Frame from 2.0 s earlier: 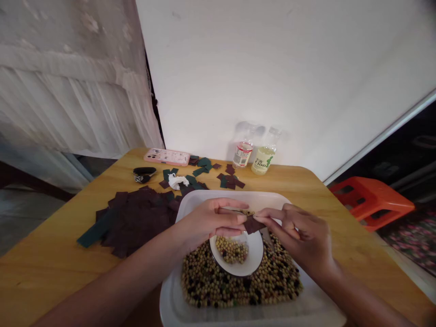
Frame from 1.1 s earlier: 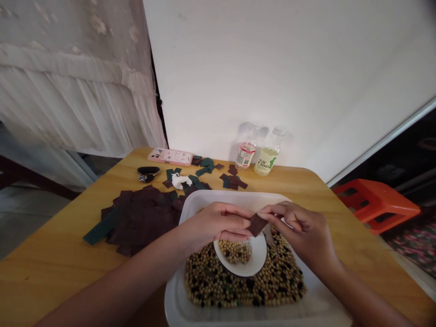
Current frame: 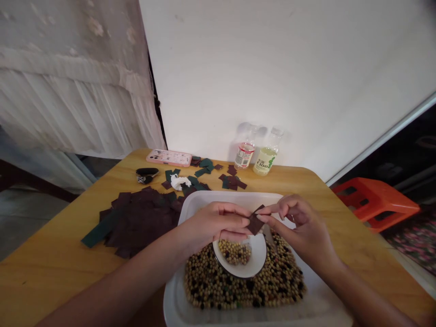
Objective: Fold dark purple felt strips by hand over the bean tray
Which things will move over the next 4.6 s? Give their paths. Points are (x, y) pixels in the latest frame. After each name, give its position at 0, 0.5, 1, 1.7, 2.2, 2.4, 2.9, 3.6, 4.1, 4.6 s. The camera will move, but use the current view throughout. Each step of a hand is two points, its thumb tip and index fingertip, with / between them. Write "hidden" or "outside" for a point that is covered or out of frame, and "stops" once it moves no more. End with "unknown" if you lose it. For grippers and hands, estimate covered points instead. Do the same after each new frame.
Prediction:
right hand: (265, 216)/(285, 219) (265, 225)/(290, 238) (264, 223)/(291, 243) (264, 221)/(292, 242) (264, 220)/(291, 242) (265, 220)/(286, 242) (264, 220)/(287, 244) (271, 208)/(297, 230) (264, 215)/(291, 232) (265, 218)/(284, 239)

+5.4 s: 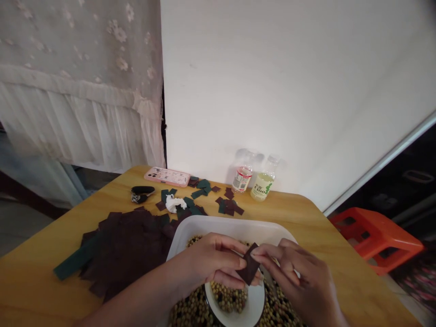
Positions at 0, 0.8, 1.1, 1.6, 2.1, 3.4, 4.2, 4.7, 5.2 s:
dark purple felt strip: (249, 263) (249, 268) (249, 268) (247, 267) (246, 261) (244, 277) (244, 274) (238, 252) (217, 237)
left hand: (250, 265)/(256, 260) (248, 262)/(251, 258) (247, 260)/(251, 258) (248, 258)/(249, 256) (247, 254)/(248, 251) (250, 260)/(255, 261) (248, 257)/(253, 258) (239, 238)/(244, 237) (224, 218)/(237, 226)
right hand: (265, 254)/(288, 285) (262, 258)/(289, 289) (263, 255)/(288, 285) (262, 260)/(289, 292) (260, 261)/(292, 294) (262, 262)/(295, 294) (265, 258)/(299, 291) (264, 251)/(295, 274) (249, 264)/(265, 268)

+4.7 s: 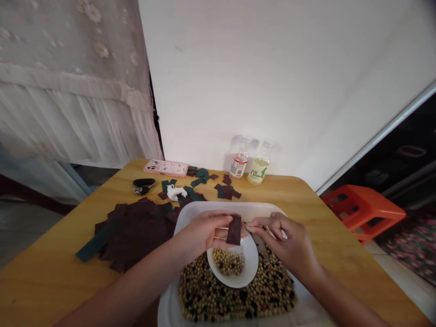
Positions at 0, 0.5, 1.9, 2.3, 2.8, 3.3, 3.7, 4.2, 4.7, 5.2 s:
dark purple felt strip: (234, 230) (215, 219) hidden hidden hidden hidden hidden hidden hidden hidden
small dark purple felt piece: (213, 177) (213, 177) (213, 177) (213, 177) (213, 177) (216, 172) (219, 167) (241, 216) (235, 228) (236, 228)
left hand: (235, 219)/(239, 217) (221, 202)/(233, 209) (150, 219)/(153, 212) (156, 220)/(159, 207) (215, 178)/(213, 173) unknown
right hand: (256, 228)/(282, 243) (244, 239)/(258, 241) (276, 279)/(269, 276) (286, 264)/(284, 259) (290, 259)/(286, 251) (290, 259)/(288, 252) (292, 258)/(288, 251) (256, 214)/(256, 200) (242, 229)/(239, 218) (243, 232)/(241, 224)

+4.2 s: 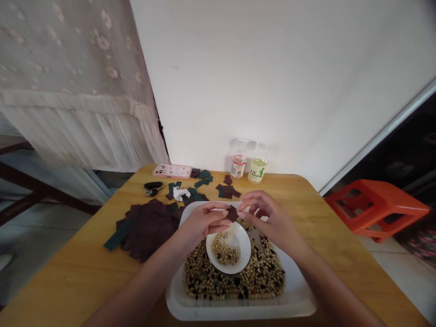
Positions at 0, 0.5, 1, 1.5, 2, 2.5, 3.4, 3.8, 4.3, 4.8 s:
small dark purple felt piece: (232, 213) (228, 223) (229, 223) (229, 225) (229, 222) (232, 222) (232, 222) (232, 222) (233, 221) (231, 219)
left hand: (228, 211)/(227, 204) (228, 218)/(228, 217) (228, 221)/(230, 219) (229, 221)/(230, 219) (228, 219)/(228, 217) (229, 219)/(228, 217) (229, 220)/(229, 217) (230, 220)/(230, 217) (230, 219)/(230, 217) (229, 216)/(228, 214)
right hand: (243, 212)/(244, 200) (233, 224)/(230, 215) (234, 227)/(233, 220) (234, 226)/(233, 222) (232, 226)/(233, 223) (237, 220)/(242, 219) (238, 223)/(248, 228) (238, 224)/(256, 236) (239, 223)/(260, 237) (239, 222)/(260, 238)

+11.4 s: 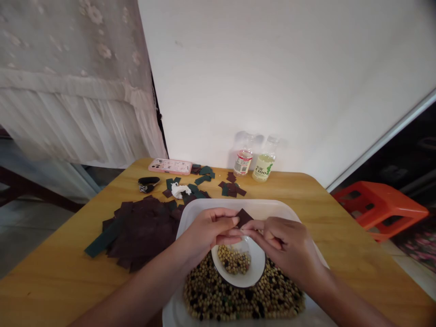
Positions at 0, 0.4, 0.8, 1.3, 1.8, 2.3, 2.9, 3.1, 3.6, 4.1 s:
small dark purple felt piece: (243, 218) (244, 220) (244, 221) (244, 221) (245, 221) (246, 225) (247, 227) (251, 235) (248, 235) (247, 229)
left hand: (242, 218)/(239, 215) (242, 218)/(239, 215) (242, 219)/(239, 217) (242, 219)/(239, 217) (244, 222)/(242, 219) (244, 223)/(242, 221) (246, 225)/(243, 222) (249, 229)/(246, 226) (245, 223)/(244, 221) (246, 230)/(247, 222)

